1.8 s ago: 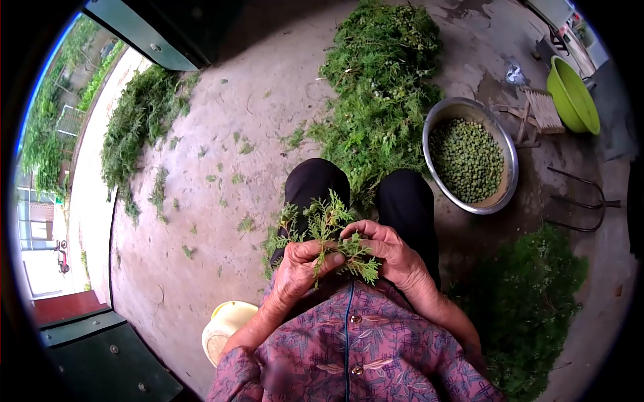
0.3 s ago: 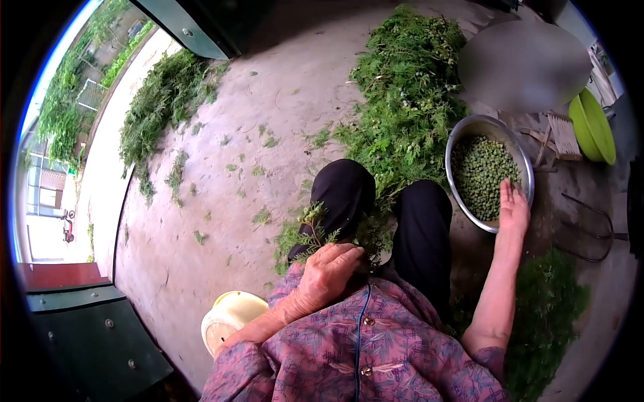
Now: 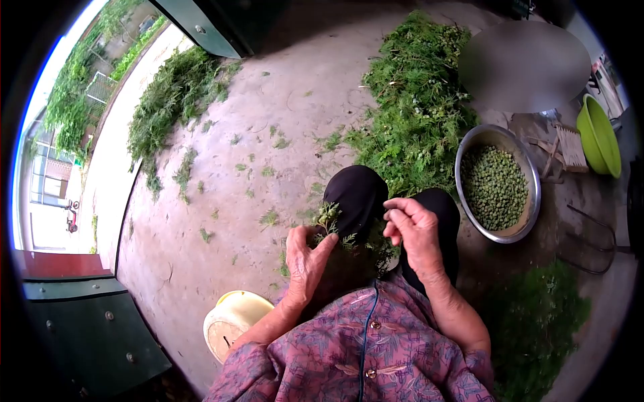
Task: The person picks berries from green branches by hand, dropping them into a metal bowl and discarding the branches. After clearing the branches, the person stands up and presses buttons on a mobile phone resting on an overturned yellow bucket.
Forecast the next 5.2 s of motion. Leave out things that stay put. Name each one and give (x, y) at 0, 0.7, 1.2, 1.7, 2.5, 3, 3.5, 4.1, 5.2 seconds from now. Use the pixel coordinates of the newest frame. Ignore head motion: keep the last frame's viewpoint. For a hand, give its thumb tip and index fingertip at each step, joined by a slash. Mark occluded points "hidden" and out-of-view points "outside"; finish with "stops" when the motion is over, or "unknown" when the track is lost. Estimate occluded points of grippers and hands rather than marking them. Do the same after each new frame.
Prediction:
small green sprig with berries: (327, 219) (347, 227) (363, 235) (366, 239) (369, 248) (367, 244) (358, 242) (348, 242) hidden
left hand: (327, 240)/(318, 234) (350, 237)/(350, 235) (356, 245)/(358, 245) (362, 246)/(361, 246) (364, 252)/(364, 254) (361, 241)/(362, 240) (360, 239)/(362, 243) (352, 229)/(350, 238) (400, 322)/(409, 304)
right hand: (393, 211)/(387, 205) (360, 229)/(361, 221) (392, 219)/(381, 215) (390, 216)/(383, 221) (377, 235)/(367, 228) (402, 207)/(398, 206) (377, 234)/(371, 231) (372, 235)/(364, 230) (365, 264)/(376, 267)

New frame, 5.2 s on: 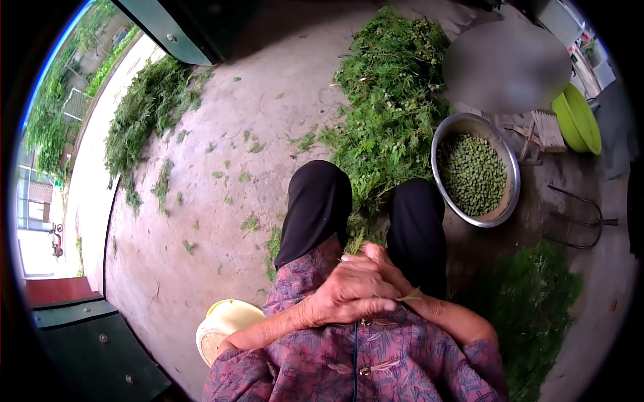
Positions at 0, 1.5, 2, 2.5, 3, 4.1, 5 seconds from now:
leafy green branch with berry cluster: hidden (327, 223) (334, 229) (330, 235) (338, 235) stops
left hand: (390, 312)/(397, 293) (330, 232)/(328, 226) (346, 244)/(344, 240) (336, 244)/(333, 245) (344, 247)/(344, 242) (355, 244)/(351, 241) (355, 246)/(354, 248)
right hand: (348, 259)/(360, 261) (370, 226)/(365, 225) (356, 226)/(356, 222) (408, 195)/(402, 194) (346, 235)/(352, 223) (373, 223)/(366, 216) (366, 230)/(360, 223)

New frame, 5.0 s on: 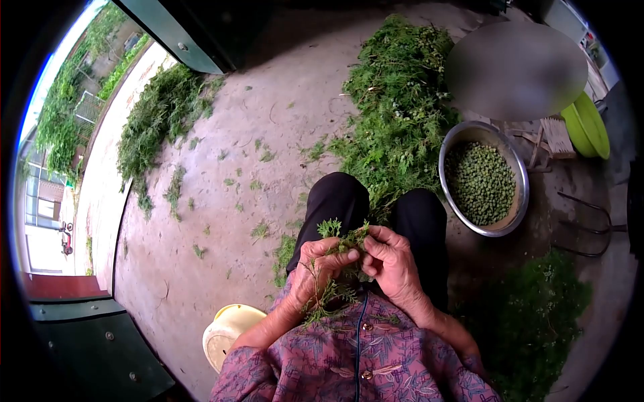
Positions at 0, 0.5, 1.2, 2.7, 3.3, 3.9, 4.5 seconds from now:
leafy green branch with berry cluster: (343, 244) (343, 249) (335, 230) (272, 200) (245, 278) hidden hidden
left hand: (355, 255)/(355, 257) (354, 255)/(349, 256) (350, 276)/(353, 266) (247, 202)/(250, 200) (215, 268)/(218, 270) (240, 365)/(240, 366) (267, 362)/(268, 366)
right hand: (366, 241)/(361, 234) (371, 244)/(368, 237) (474, 190)/(471, 187) (466, 180)/(465, 170) (394, 205)/(388, 195) (392, 199)/(388, 193) (385, 207)/(381, 201)

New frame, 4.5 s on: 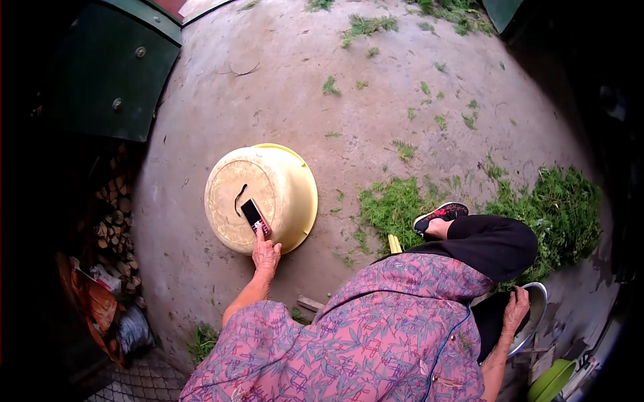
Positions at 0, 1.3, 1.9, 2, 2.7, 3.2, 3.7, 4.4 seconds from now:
left hand: (278, 245)/(272, 247) (272, 226)/(254, 230) (267, 227)/(247, 229) stops

